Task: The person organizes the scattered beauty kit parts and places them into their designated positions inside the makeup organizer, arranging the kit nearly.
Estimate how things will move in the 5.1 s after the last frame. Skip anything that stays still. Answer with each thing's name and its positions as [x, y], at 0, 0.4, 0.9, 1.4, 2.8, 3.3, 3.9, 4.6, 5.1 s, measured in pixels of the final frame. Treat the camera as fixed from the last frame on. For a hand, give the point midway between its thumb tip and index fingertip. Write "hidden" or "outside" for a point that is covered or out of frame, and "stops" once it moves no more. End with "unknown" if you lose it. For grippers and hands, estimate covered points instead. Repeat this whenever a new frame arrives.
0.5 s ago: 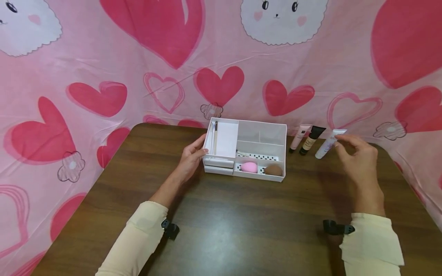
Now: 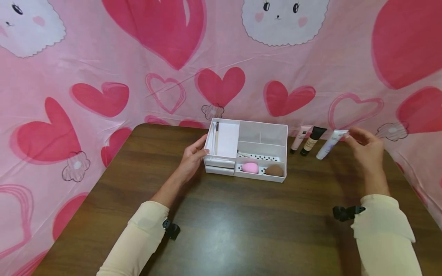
white and lavender cosmetic tube: [330, 144] [330, 144] [330, 143] [346, 118] [253, 132] stops
black and beige foundation tube: [311, 140] [311, 140] [311, 140] [311, 140] [311, 140] [311, 140] [311, 140] [313, 141] [328, 115]
right hand: [349, 132] [341, 134] [342, 133] [358, 105] [254, 126] [267, 122] [325, 120] [320, 129] [340, 99]

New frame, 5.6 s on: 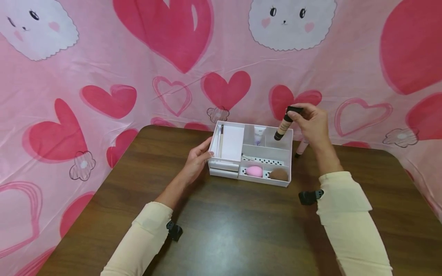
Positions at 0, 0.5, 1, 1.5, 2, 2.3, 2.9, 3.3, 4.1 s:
black and beige foundation tube: [286, 123] [274, 137] stops
pink tube with black cap: [303, 145] [303, 145] [303, 145] [303, 145] [303, 145] [303, 145] [305, 142] [309, 133] [290, 136]
right hand: [291, 109] [275, 128] [272, 131] [283, 123] [319, 122] [312, 131] [310, 133] [316, 121] [294, 126]

